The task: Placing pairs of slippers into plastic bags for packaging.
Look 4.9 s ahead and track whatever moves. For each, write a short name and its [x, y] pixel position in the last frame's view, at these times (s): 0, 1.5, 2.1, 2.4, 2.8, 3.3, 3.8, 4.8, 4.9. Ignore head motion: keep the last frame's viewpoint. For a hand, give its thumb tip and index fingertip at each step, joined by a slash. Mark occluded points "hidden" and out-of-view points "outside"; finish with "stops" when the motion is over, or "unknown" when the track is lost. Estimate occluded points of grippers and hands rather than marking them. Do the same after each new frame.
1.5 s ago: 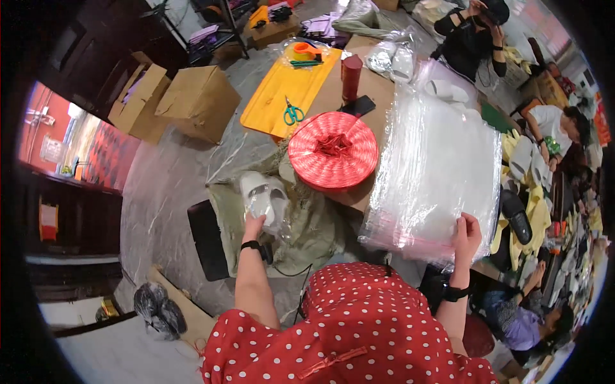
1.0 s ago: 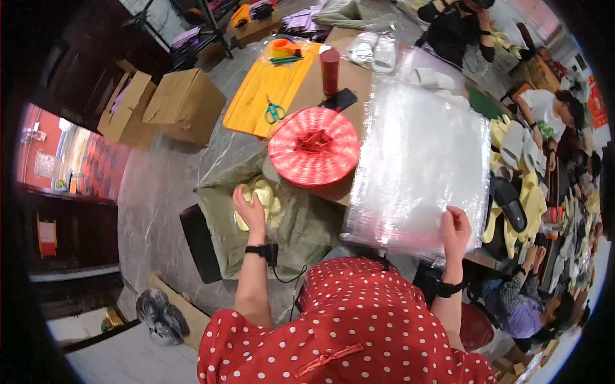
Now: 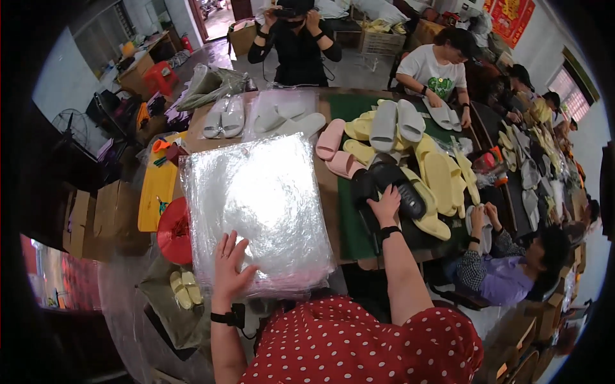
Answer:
pair of black slippers: [386, 190] [251, 231] [341, 230] [363, 275] [290, 292] [264, 292] [238, 218] [198, 241] [198, 241]
clear plastic bag: [256, 211] [256, 211] [256, 211] [256, 214] [250, 215] [247, 218] [243, 222] [252, 217] [253, 217]
left hand: [256, 268]/[245, 243] [260, 261]/[254, 241] [263, 274]/[253, 238] [261, 265]/[250, 230] [251, 244]/[255, 227] [255, 255]/[265, 238] [247, 278]/[266, 264] [225, 263]/[226, 269] [226, 264]/[227, 269]
right hand: [369, 201]/[390, 184] [256, 230]/[268, 218] [356, 226]/[365, 231] [380, 274]/[383, 266] [329, 300]/[333, 284] [285, 280]/[296, 278] [253, 223]/[258, 221] [307, 241]/[319, 237] [308, 243]/[319, 238]

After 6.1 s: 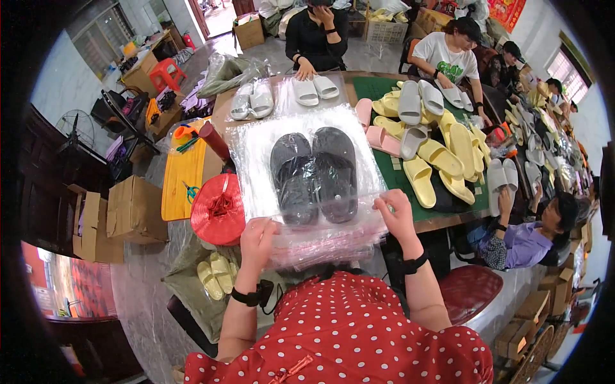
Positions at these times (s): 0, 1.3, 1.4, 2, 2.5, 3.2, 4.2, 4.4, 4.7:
pair of black slippers: [313, 176] [313, 176] [313, 176] [326, 168] [324, 169] [338, 166] [187, 300] [210, 285] [210, 266]
clear plastic bag: [309, 180] [314, 173] [314, 173] [311, 174] [310, 173] [321, 166] [189, 300] [212, 284] [210, 266]
left hand: [272, 224]/[276, 227] [310, 229]/[311, 205] [307, 225]/[302, 199] [301, 214]/[272, 195] [298, 213]/[274, 192] [293, 231]/[286, 202] [204, 308]/[201, 309] [207, 296]/[209, 295] [191, 269]/[176, 281]
right hand: [377, 202]/[377, 205] [323, 213]/[332, 186] [329, 209]/[345, 183] [330, 204]/[356, 181] [334, 201]/[354, 180] [344, 215]/[357, 195] [339, 210]/[344, 197] [344, 215]/[349, 203] [348, 218]/[354, 208]

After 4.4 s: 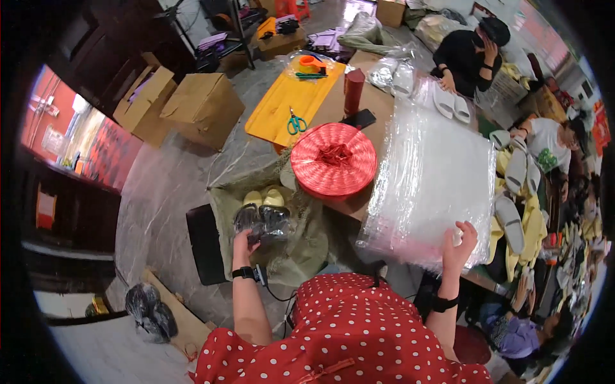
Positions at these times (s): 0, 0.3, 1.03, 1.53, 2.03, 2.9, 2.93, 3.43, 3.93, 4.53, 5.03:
pair of black slippers: [262, 221] [273, 202] hidden hidden hidden hidden hidden hidden hidden hidden hidden
clear plastic bag: [262, 221] [273, 202] hidden hidden hidden hidden hidden hidden hidden hidden hidden
pair of gray slippers: [511, 202] [511, 202] [511, 202] [505, 229] [495, 225] [468, 228] [469, 229] [523, 239] [470, 210] [504, 280] [493, 279]
left hand: [249, 229]/[250, 229] [251, 194]/[225, 197] [426, 225]/[432, 195] [420, 224]/[425, 197] [418, 226]/[422, 198] [416, 226]/[420, 198] [416, 226]/[421, 198] [427, 223]/[427, 195] [423, 223]/[424, 198] [422, 242]/[433, 215] [427, 247]/[442, 218]
right hand: [451, 232]/[459, 225] [458, 238]/[466, 232] [486, 259]/[493, 257] [491, 223]/[496, 223] [471, 222]/[482, 220] [449, 227]/[450, 227] [451, 229]/[451, 228] [504, 242]/[504, 241] [453, 210]/[458, 212] [491, 283]/[490, 284] [475, 290]/[485, 281]

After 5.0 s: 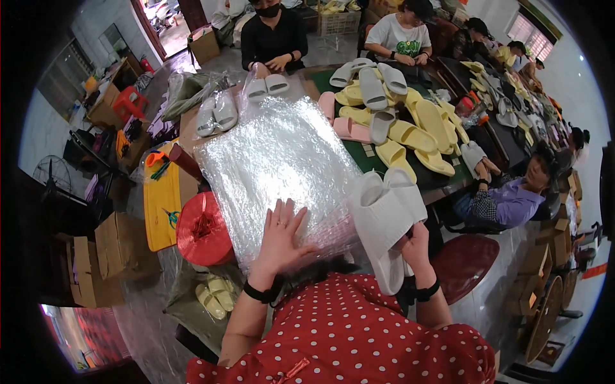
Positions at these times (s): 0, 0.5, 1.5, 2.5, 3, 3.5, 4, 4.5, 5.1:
pair of gray slippers: [388, 223] [388, 224] [317, 208] [291, 178] stops
left hand: [312, 241]/[304, 208] [285, 216]/[294, 209] [319, 244]/[335, 227] [265, 231]/[253, 234] [256, 239]/[251, 240] [248, 241]/[253, 237] [257, 246]/[257, 244] [238, 239]/[248, 241] [272, 231]/[267, 228]
right hand: [399, 231]/[401, 217] [395, 236]/[399, 216] [323, 217]/[326, 208] [362, 186]/[363, 184] [341, 199]/[343, 202] [347, 190]/[342, 189] [342, 208]/[338, 199] [350, 188]/[348, 189] [345, 197]/[348, 193]

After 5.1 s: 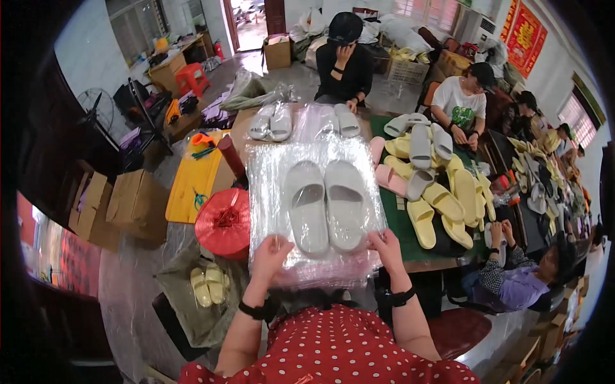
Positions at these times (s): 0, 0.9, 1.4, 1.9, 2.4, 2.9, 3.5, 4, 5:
pair of gray slippers: [325, 206] [308, 194] [164, 258] [216, 286] hidden hidden hidden hidden hidden
clear plastic bag: [319, 211] [309, 194] [163, 259] [216, 286] hidden hidden hidden hidden hidden
pair of yellow slippers: [432, 211] [432, 211] [432, 211] [432, 211] [432, 211] [426, 213] [412, 217] [407, 222] [375, 231]
left hand: [290, 246]/[285, 241] [302, 249]/[299, 229] [191, 286]/[181, 281] [219, 300]/[203, 307] [287, 250]/[281, 224] [308, 247]/[298, 223] [303, 249]/[295, 223] stops
right hand: [366, 238]/[369, 236] [328, 241]/[342, 220] [318, 235]/[323, 217] [354, 234]/[356, 229] [402, 239]/[405, 237] [421, 235]/[431, 233] [411, 226]/[421, 217] [415, 214]/[419, 214] [374, 237]/[379, 227]

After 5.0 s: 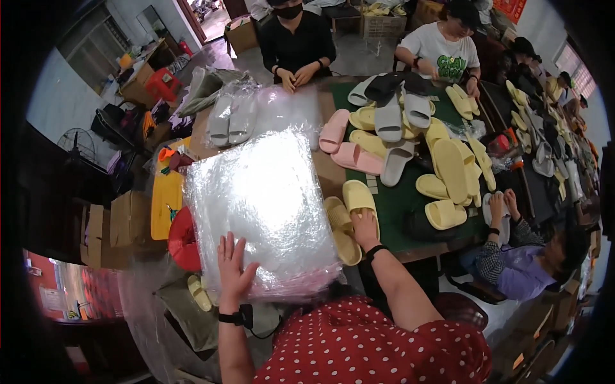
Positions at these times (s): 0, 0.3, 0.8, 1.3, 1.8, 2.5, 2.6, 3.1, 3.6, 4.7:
pair of yellow slippers: [352, 221] [357, 222] [348, 221] [267, 228] [293, 220] [379, 281] [358, 279] [355, 286] [352, 306] [289, 271]
clear plastic bag: [262, 216] [262, 216] [262, 216] [262, 216] [262, 216] [262, 216] [262, 216] [266, 214] [264, 219] [251, 230]
left hand: [257, 263]/[244, 239] [259, 264]/[247, 241] [265, 258]/[252, 234] [270, 261]/[257, 234] [267, 256]/[253, 231] [261, 280]/[255, 249] [265, 282]/[258, 251] [266, 267]/[263, 246] [256, 269]/[261, 256] [262, 299]/[277, 288]
right hand: [351, 228]/[357, 216] [359, 222]/[359, 218] [365, 229]/[369, 217] [264, 237]/[273, 218] [288, 219]/[293, 214] [387, 290]/[394, 284] [366, 291]/[374, 281] [362, 290]/[366, 282] [357, 309]/[362, 299] [293, 276]/[296, 271]

